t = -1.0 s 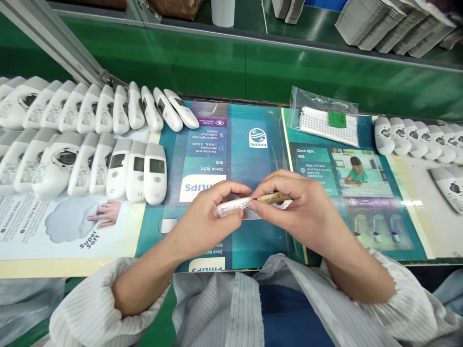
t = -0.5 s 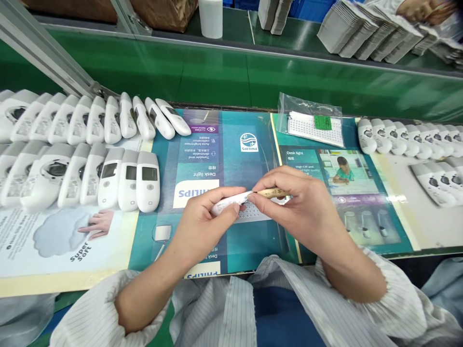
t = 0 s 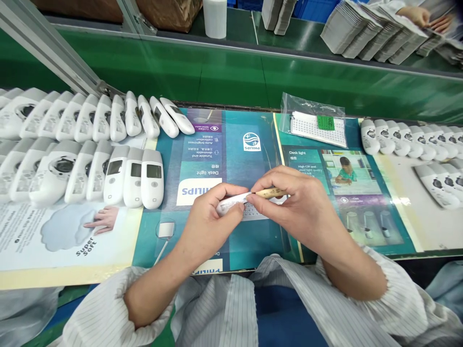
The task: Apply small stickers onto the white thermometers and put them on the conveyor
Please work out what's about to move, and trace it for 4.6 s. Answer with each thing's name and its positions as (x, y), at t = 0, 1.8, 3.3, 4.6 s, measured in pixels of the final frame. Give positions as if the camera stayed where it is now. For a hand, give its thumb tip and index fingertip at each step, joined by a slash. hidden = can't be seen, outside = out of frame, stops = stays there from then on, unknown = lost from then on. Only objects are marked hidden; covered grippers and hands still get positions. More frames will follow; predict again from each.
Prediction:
white thermometer: (233, 203) (352, 175) (361, 176) hidden
white thermometer: (152, 178) (149, 157) (240, 196) (250, 200)
wooden-handled picking tool: (269, 193) (382, 177) (290, 204) (310, 204)
left hand: (245, 202)/(249, 196) (169, 185)/(156, 171) (242, 205)/(237, 184) (266, 212)/(243, 184)
right hand: (253, 195)/(252, 199) (368, 177)/(370, 172) (271, 201)/(275, 204) (294, 208)/(291, 213)

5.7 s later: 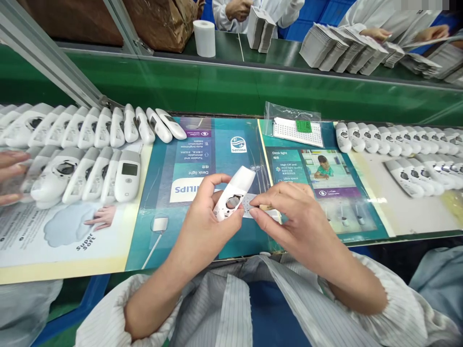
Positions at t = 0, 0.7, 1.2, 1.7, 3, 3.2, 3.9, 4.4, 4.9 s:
white thermometer: (234, 194) (237, 194) (240, 203) (240, 214) (246, 206) (264, 217) (344, 178) (349, 177) hidden
white thermometer: (128, 175) (128, 175) (128, 175) (128, 175) (128, 175) (128, 175) (202, 186) (242, 191) (240, 192)
wooden-handled picking tool: (265, 206) (264, 208) (277, 200) (270, 204) (305, 190) (297, 222) (375, 184) (275, 210) (269, 210)
left hand: (246, 206)/(233, 184) (245, 206)/(236, 184) (240, 209)/(246, 192) (242, 220)/(248, 211) (243, 210)/(246, 209) (252, 219)/(250, 215) unknown
right hand: (254, 208)/(249, 210) (251, 208)/(248, 211) (260, 203)/(260, 208) (257, 204)/(251, 209) (275, 193)/(276, 188) (266, 224)/(263, 205) (355, 177)/(362, 183) (271, 210)/(265, 212) (258, 209)/(260, 211)

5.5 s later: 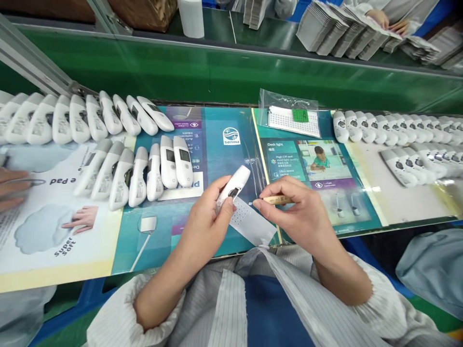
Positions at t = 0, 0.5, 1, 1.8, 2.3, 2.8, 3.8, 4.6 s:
white thermometer: (233, 188) (229, 216) (229, 217) (231, 217) (252, 216) hidden hidden hidden
white thermometer: (183, 161) (183, 161) (183, 161) (183, 161) (183, 161) (180, 143) (222, 194) (225, 185)
wooden-handled picking tool: (275, 200) (263, 198) (263, 200) (262, 201) (286, 218) (274, 200) (259, 179) (272, 183)
left hand: (231, 199)/(233, 181) (235, 219)/(244, 209) (235, 221)/(242, 213) (240, 216)/(244, 213) (245, 215)/(253, 212) (202, 160)/(187, 149) (225, 192)/(225, 180) (226, 195)/(226, 180)
right hand: (257, 201)/(261, 203) (246, 206)/(249, 207) (247, 207)/(250, 209) (246, 210)/(248, 212) (261, 222)/(257, 205) unknown

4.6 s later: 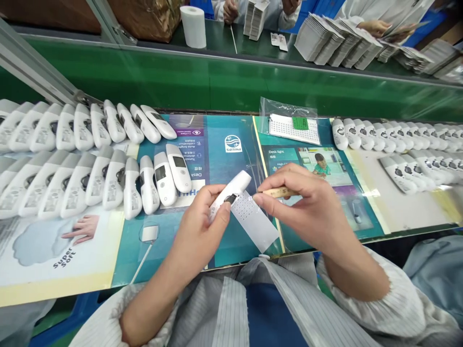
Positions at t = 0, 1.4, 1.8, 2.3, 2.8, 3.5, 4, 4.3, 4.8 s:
white thermometer: (229, 195) (227, 219) (229, 216) (276, 199) (311, 182) (346, 165) (346, 165) (346, 165) hidden
white thermometer: (179, 169) (179, 169) (179, 169) (179, 169) (180, 147) (231, 198) (227, 200) (226, 200) (230, 193)
wooden-handled picking tool: (276, 193) (257, 206) (256, 206) (312, 197) (293, 196) (271, 196) (269, 194) (269, 194) (259, 181)
white sticker sheet: (253, 220) (253, 220) (253, 220) (253, 220) (253, 220) (253, 220) (253, 220) (253, 220) (254, 198)
left hand: (231, 204)/(230, 189) (232, 220)/(245, 210) (236, 209)/(246, 209) (241, 197)/(245, 182) (182, 166)/(183, 155) (233, 193)/(224, 171) (226, 195)/(216, 175) (226, 194)/(216, 174) (229, 188)/(221, 166)
right hand: (256, 196)/(256, 197) (243, 211)/(240, 211) (245, 208)/(239, 207) (291, 202)/(289, 191) unknown

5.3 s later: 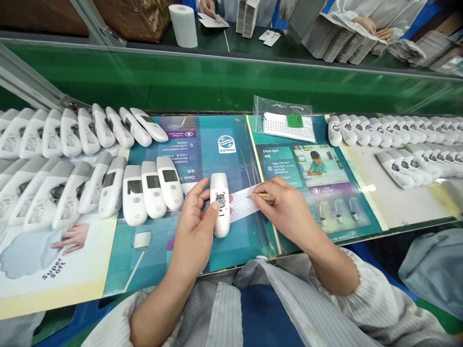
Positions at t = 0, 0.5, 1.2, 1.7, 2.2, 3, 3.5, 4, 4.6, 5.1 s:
white thermometer: (220, 204) (219, 201) (227, 226) (227, 226) (229, 225) (262, 218) (345, 153) (343, 157) (343, 157) hidden
white thermometer: (170, 182) (170, 182) (170, 182) (170, 182) (170, 182) (170, 182) (177, 179) (185, 176) (224, 197) (229, 193)
wooden-handled picking tool: (265, 197) (272, 194) (260, 210) (259, 210) (260, 210) (300, 215) hidden hidden (263, 196) (275, 196)
left hand: (220, 197)/(208, 179) (231, 203)/(218, 179) (235, 228)/(240, 217) (237, 231)/(240, 219) (238, 229)/(242, 219) (242, 224)/(246, 218) unknown
right hand: (255, 195)/(253, 197) (255, 195)/(259, 199) (242, 218)/(245, 221) (242, 219)/(245, 221) (243, 218)/(245, 220) (266, 227)/(262, 208) (351, 154)/(355, 158) (321, 174)/(310, 172) (254, 196)/(252, 197) (253, 199)/(260, 204)

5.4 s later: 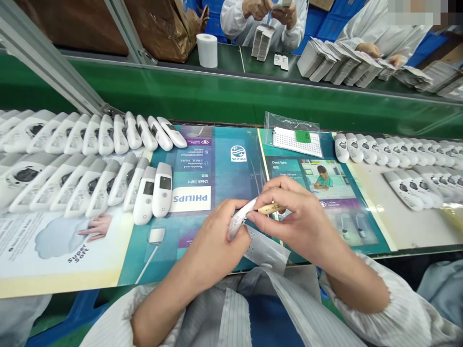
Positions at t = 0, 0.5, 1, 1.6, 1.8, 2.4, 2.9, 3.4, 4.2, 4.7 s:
white thermometer: (242, 217) (240, 222) (239, 223) (252, 212) (269, 221) (334, 184) (337, 186) hidden hidden hidden
white thermometer: (162, 189) (162, 189) (162, 189) (162, 189) (162, 189) (172, 171) (229, 203) stops
wooden-handled picking tool: (268, 208) (265, 209) (265, 209) (300, 191) (298, 222) (366, 185) (287, 230) (263, 218) (267, 218) (263, 218)
left hand: (243, 224)/(254, 210) (240, 228)/(257, 213) (241, 227)/(256, 214) (239, 215)/(255, 213) (256, 227)/(269, 222) (176, 187)/(181, 186) (235, 211)/(228, 193) (228, 207)/(220, 191) stops
right hand: (253, 213)/(253, 213) (251, 213)/(253, 215) (251, 214)/(251, 215) (265, 205)/(267, 185) (265, 229)/(264, 216) (346, 182)/(352, 176) (278, 229)/(272, 232) (253, 218)/(254, 218) (255, 216)/(254, 218) (250, 217)/(251, 220)

